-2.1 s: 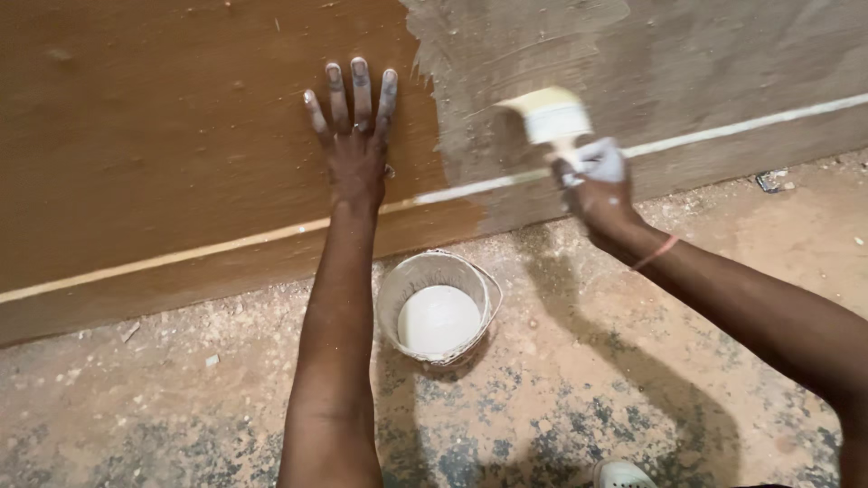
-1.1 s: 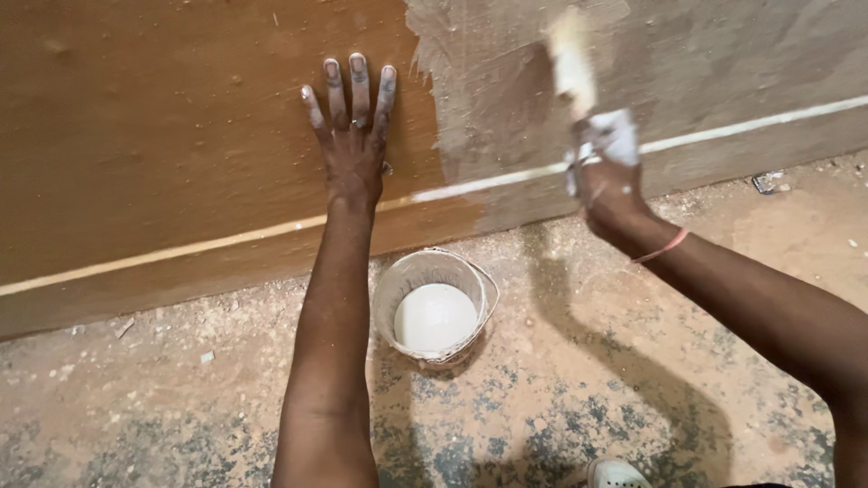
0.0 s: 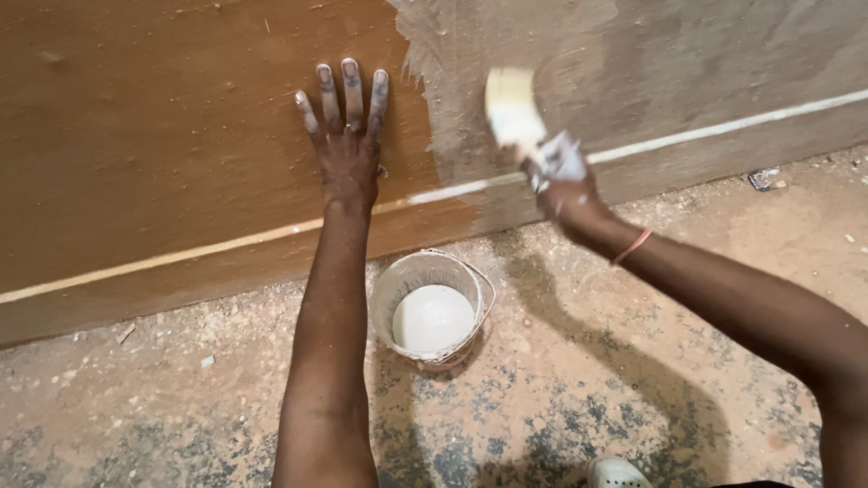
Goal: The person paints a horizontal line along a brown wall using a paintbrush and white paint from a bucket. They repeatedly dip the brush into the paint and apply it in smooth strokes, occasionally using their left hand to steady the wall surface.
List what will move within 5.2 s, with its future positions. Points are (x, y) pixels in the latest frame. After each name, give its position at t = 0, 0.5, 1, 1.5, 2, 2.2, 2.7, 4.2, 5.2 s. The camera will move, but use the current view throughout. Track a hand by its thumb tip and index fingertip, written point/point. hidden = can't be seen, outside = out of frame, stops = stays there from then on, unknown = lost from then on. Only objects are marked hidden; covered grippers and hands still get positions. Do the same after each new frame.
wide paintbrush: (517, 122) (500, 119) (523, 79) (630, 60) (570, 46) (658, 53) (574, 181) (559, 297) (556, 347)
left hand: (353, 144)/(377, 73) (377, 156)/(377, 70) (379, 166)/(376, 73) (360, 148)/(376, 72) (376, 165)/(374, 78) (369, 155)/(376, 73) (372, 158)/(374, 71) (381, 222)/(392, 165) (365, 194)/(396, 156)
right hand: (525, 157)/(537, 157) (514, 143)/(517, 146) (537, 115)/(545, 110) outside (592, 93)/(592, 98) (652, 1)/(634, 4) (579, 192)/(587, 198) (592, 316)/(592, 295) (585, 357)/(586, 338)

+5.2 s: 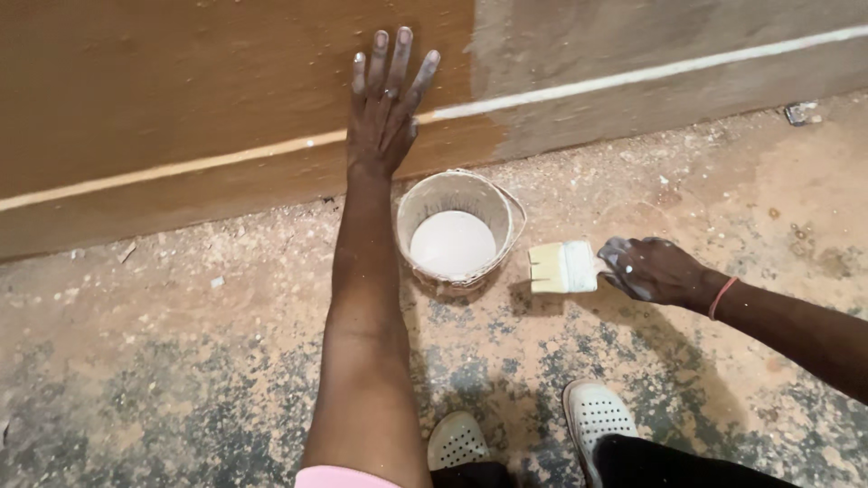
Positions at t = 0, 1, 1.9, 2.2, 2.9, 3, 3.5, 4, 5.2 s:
wide paintbrush: (576, 267) (453, 256) (549, 213) (567, 203) (604, 173) (592, 173) (537, 148) (547, 161) (483, 324)
small paint bucket: (456, 229) (456, 229) (456, 229) (456, 229) (456, 229) (466, 233) (519, 241) (481, 241) (285, 249)
left hand: (394, 101)/(434, 53) (398, 128)/(400, 64) (365, 148)/(362, 86) (364, 146)/(362, 85) (560, 248)/(561, 210) (542, 257)/(527, 225) (539, 246)/(506, 217) (473, 252)/(421, 217) (299, 187)/(290, 173)
right hand: (606, 275)/(607, 258) (462, 246)/(462, 241) (621, 178)/(593, 195) (653, 181)/(617, 190) (663, 172)/(640, 167) (656, 176)/(632, 169) (575, 170)/(565, 157) (586, 179)/(575, 170) (507, 368)/(506, 379)

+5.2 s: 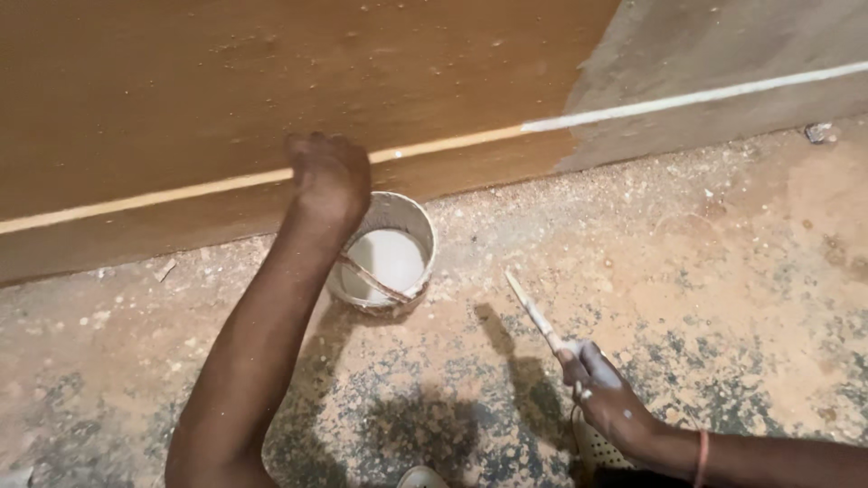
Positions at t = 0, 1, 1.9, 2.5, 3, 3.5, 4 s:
wide paintbrush: (537, 317) (519, 155) (554, 142) (490, 170) (588, 160) (469, 199) (583, 165)
left hand: (355, 188)/(344, 174) (400, 107)/(454, 70) (372, 116)/(455, 71) (378, 113)/(457, 71) (384, 111)/(457, 69) (379, 114)/(458, 70) (387, 112)/(455, 72)
right hand: (569, 359)/(564, 370) (532, 196)/(529, 195) (563, 180)/(558, 184) (507, 212)/(501, 210) (569, 207)/(568, 197) (493, 220)/(494, 229) (561, 202)/(564, 192)

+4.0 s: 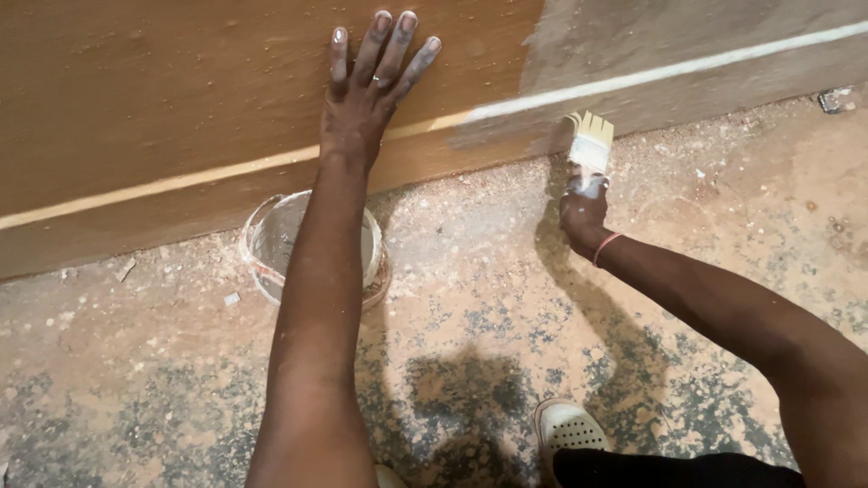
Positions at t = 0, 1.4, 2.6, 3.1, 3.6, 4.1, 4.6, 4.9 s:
wide paintbrush: (590, 150) (449, 191) (432, 202) (605, 161) (429, 207) (595, 174) (413, 190) (445, 181)
left hand: (364, 91)/(432, 46) (355, 90)/(433, 41) (345, 91)/(433, 40) (359, 84)/(433, 43) (357, 90)/(433, 42) (362, 86)/(431, 47) (356, 109)/(391, 54) (323, 220)/(292, 117)
right hand: (563, 191)/(568, 180) (460, 213)/(459, 202) (451, 222)/(446, 208) (581, 192)/(598, 178) (449, 220)/(445, 214) (572, 199)/(587, 188) (434, 217)/(428, 205) (462, 210)/(464, 208)

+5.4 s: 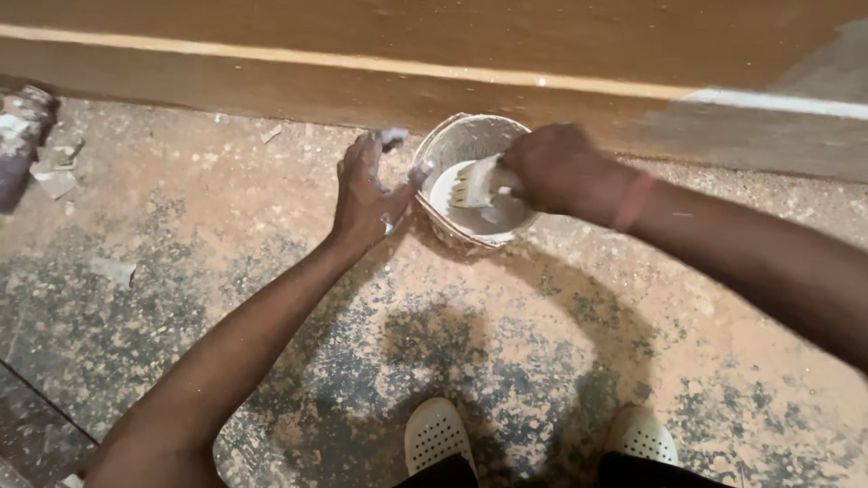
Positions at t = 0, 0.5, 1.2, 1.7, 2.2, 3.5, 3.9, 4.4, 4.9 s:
wide paintbrush: (481, 183) (496, 200) (575, 231) (548, 226) (656, 195) (600, 135) (655, 131) (717, 135) (588, 129)
left hand: (426, 170)/(402, 137) (431, 235)/(414, 175) (486, 281)/(504, 227) (524, 302)/(523, 231) (554, 251)/(541, 162) (511, 112)/(489, 89) (508, 100)/(483, 77) stops
right hand: (512, 194)/(510, 174) (510, 178)/(516, 180) (647, 246)/(668, 264) (595, 238)/(591, 269) (681, 233)/(662, 229) (629, 165)/(624, 168) (681, 155)/(672, 162) (683, 205)/(708, 174) (597, 196)/(598, 170)

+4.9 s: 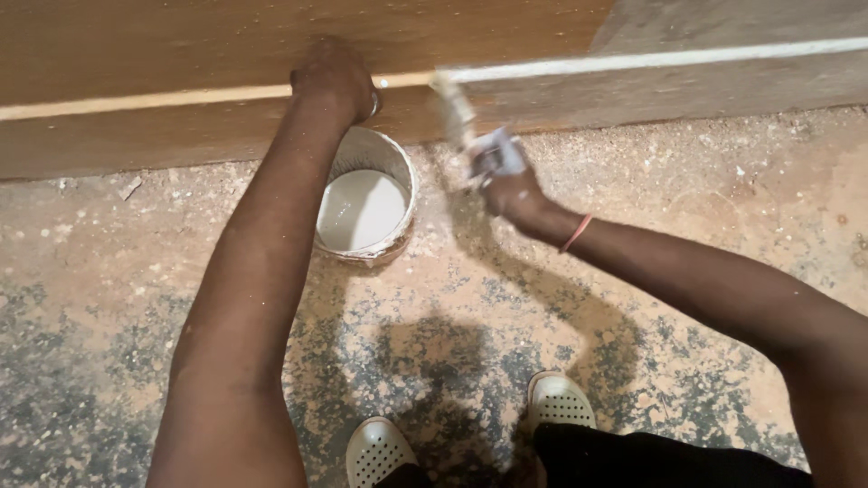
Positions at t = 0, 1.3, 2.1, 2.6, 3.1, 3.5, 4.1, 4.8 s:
wide paintbrush: (458, 114) (455, 159) (537, 152) (453, 122) (442, 113) (436, 121) (496, 114) (606, 119)
left hand: (373, 98)/(346, 74) (368, 93)/(344, 76) (368, 90)/(348, 76) (365, 93)/(343, 76) (364, 94)/(340, 76) (360, 90)/(338, 78) (358, 93)/(330, 66) (359, 97)/(335, 83)
right hand: (484, 177)/(479, 153) (481, 196)/(491, 168) (527, 194)/(544, 178) (464, 159)/(470, 143) (446, 145)/(454, 141) (447, 158)/(453, 160) (483, 145)/(488, 141) (581, 149)/(590, 142)

